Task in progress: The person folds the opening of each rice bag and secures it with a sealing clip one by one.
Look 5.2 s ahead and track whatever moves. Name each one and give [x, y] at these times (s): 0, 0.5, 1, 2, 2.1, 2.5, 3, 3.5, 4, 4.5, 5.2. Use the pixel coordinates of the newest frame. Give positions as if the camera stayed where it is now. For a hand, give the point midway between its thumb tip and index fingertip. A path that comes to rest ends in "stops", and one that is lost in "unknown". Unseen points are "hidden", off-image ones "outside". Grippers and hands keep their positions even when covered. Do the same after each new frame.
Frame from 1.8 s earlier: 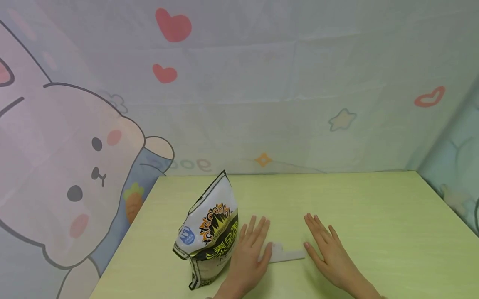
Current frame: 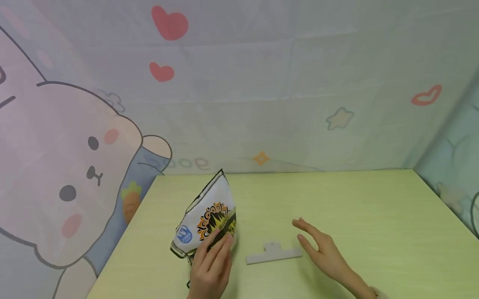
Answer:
left hand: [229, 239] [208, 239] [198, 239] [191, 239] [190, 239] [182, 240] stops
right hand: [289, 224] [290, 222] [284, 221] [276, 220] [274, 220] [267, 219] [261, 218] [255, 220] [247, 218] [239, 219] [227, 220]

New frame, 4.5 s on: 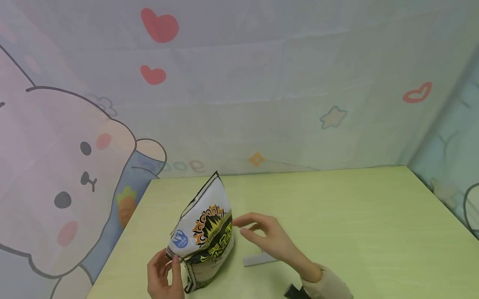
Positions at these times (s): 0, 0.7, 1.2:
right hand: [236, 222] [224, 223] [213, 216]

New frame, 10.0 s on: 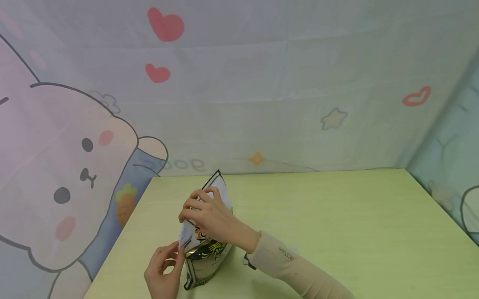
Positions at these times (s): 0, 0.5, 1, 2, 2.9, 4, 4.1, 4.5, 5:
right hand: [189, 214] [188, 213] [189, 211] [190, 218] [205, 227] [228, 236] [232, 236] [242, 238] [252, 238]

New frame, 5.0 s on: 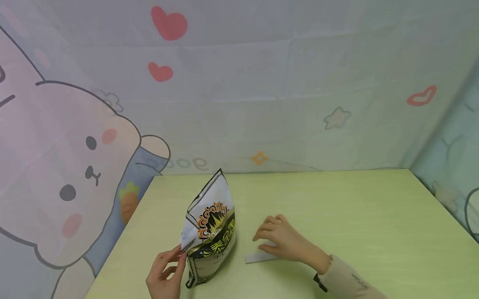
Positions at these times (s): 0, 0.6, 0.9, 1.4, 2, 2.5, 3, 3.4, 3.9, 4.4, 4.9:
white sealing clip: [268, 256] [268, 256] [268, 256] [268, 256] [270, 253] [270, 250] [269, 249] [269, 245] [268, 235] [267, 225] [264, 210]
right hand: [254, 238] [262, 239] [263, 238] [264, 238] [265, 240] [266, 237] [265, 237] [264, 236] [263, 228] [262, 218] [259, 202]

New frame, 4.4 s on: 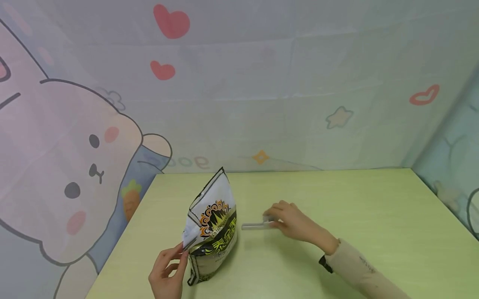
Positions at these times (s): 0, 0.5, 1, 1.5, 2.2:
white sealing clip: [269, 223] [265, 209] [258, 200] [250, 192] hidden
right hand: [263, 217] [260, 201] [254, 194] [247, 187] unknown

